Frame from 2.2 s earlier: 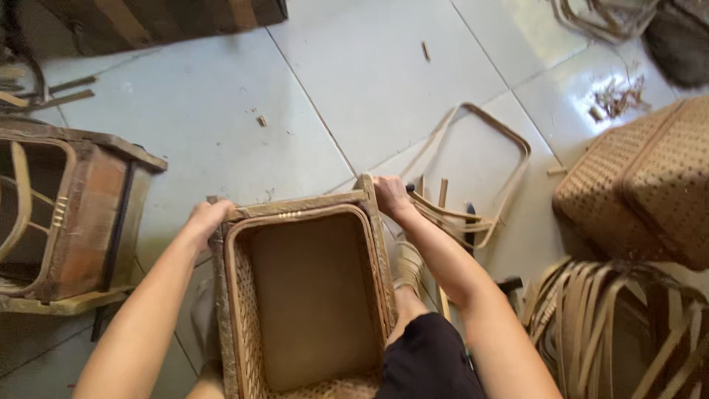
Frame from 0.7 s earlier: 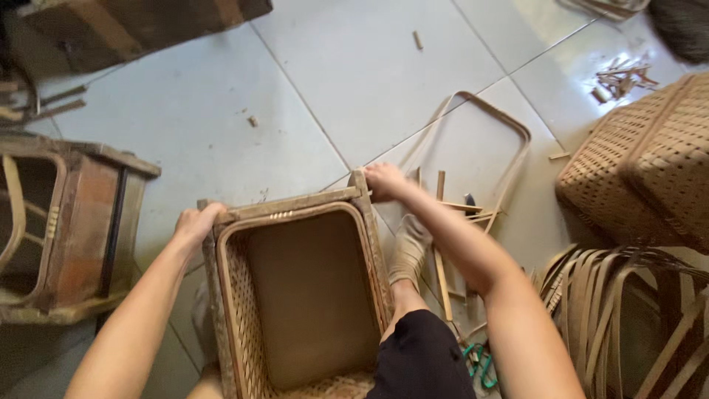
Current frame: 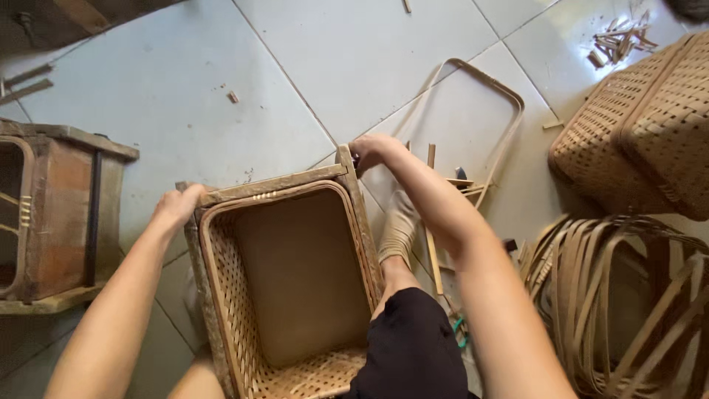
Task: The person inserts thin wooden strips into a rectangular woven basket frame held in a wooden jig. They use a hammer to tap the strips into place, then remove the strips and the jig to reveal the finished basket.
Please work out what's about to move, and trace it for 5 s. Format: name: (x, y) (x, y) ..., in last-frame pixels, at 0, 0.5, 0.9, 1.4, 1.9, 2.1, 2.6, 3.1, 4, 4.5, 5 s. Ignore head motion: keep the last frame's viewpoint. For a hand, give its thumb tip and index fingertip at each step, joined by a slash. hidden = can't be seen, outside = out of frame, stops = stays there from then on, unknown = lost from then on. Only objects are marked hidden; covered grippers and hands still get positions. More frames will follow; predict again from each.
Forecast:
wooden jig with woven basket: (290, 290) (284, 285) (278, 281) (272, 279) (275, 281) (271, 279) (268, 281) (267, 280) (278, 285) (300, 296) (241, 202)
dark metal socket wrench: (363, 156) (376, 151) (357, 157) (354, 154) (368, 153) (356, 154) (361, 153) (362, 155) (369, 159) (383, 247) (382, 165)
left hand: (205, 195)/(194, 206) (198, 188)/(195, 206) (195, 192)/(196, 200) (193, 193)/(195, 192) (188, 191)/(193, 200) (187, 190)/(187, 200) (186, 193)/(188, 198) (188, 189)/(189, 203) (197, 187)/(198, 197) (243, 333)/(237, 304) (204, 289)/(167, 258)
right hand: (357, 181)/(356, 170) (351, 146)/(351, 142) (351, 157)/(349, 154) (349, 175)/(348, 165) (344, 149)/(344, 143) (351, 171)/(352, 159) (346, 152)/(343, 143) (348, 151)/(346, 150) (350, 151)/(346, 144) (366, 267)/(368, 253) (370, 183)/(378, 153)

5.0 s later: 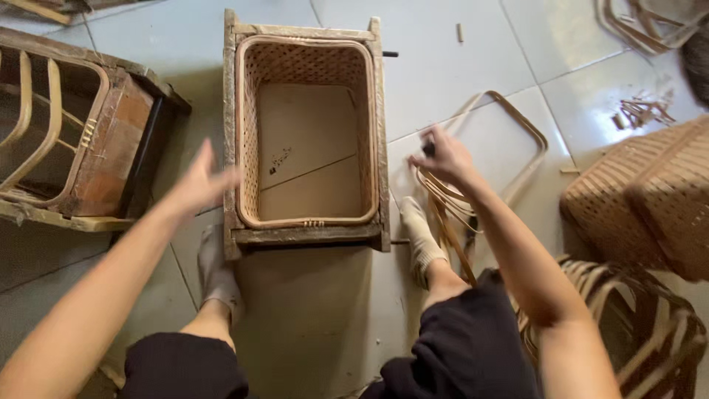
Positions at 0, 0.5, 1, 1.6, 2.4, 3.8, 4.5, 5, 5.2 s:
wooden jig with woven basket: (306, 135) (307, 121) (300, 119) (301, 120) (298, 119) (307, 126) (295, 127) (300, 125) (294, 125)
dark metal socket wrench: (429, 147) (420, 232) (392, 236) (389, 236) (384, 236) (384, 248) (389, 238) (415, 236) (402, 238)
left hand: (253, 191)/(227, 162) (240, 231)/(224, 227) (235, 237)/(224, 240) (230, 230)/(226, 236) (227, 231)/(221, 235) (225, 229)/(222, 234) (230, 238)/(227, 242) (235, 236)/(229, 240) (235, 235)/(229, 231)
right hand: (413, 160)/(428, 137) (401, 241)/(398, 224) (380, 245)/(385, 242) (377, 252)/(381, 246) (372, 256)/(372, 249) (379, 259)/(370, 254) (382, 254)/(378, 243) (399, 258)/(393, 245) (398, 226)/(394, 214)

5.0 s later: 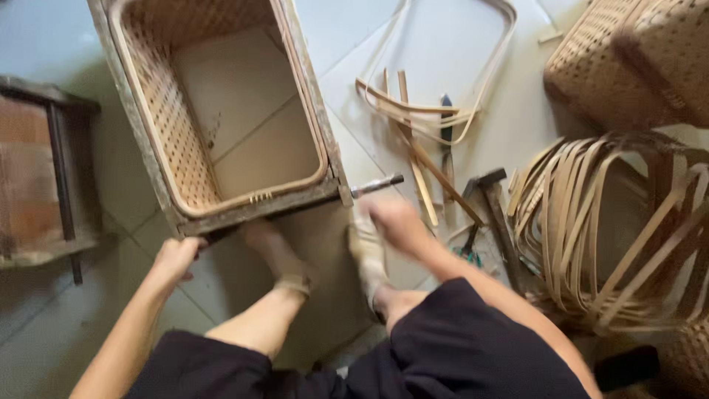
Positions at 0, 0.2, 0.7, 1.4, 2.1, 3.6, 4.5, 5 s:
wooden jig with woven basket: (218, 102) (211, 105) (219, 103) (210, 101) (212, 113) (254, 163) (269, 175) (274, 187)
dark metal socket wrench: (378, 185) (366, 192) (371, 190) (373, 190) (377, 192) (320, 24) (341, 31) (336, 37)
left hand: (198, 243)/(198, 248) (198, 242)/(194, 240) (194, 243)/(192, 241) (190, 246)/(182, 251) (203, 264)/(194, 262) (139, 69)/(147, 89) (141, 65)/(127, 71) (146, 67)/(124, 70)
right hand: (368, 215)/(356, 203) (354, 181)/(348, 169) (358, 181)/(348, 175) (363, 186)/(356, 173) (366, 177)/(357, 173) (311, 42)/(315, 32) (323, 48)/(303, 16) (325, 31)/(312, 11)

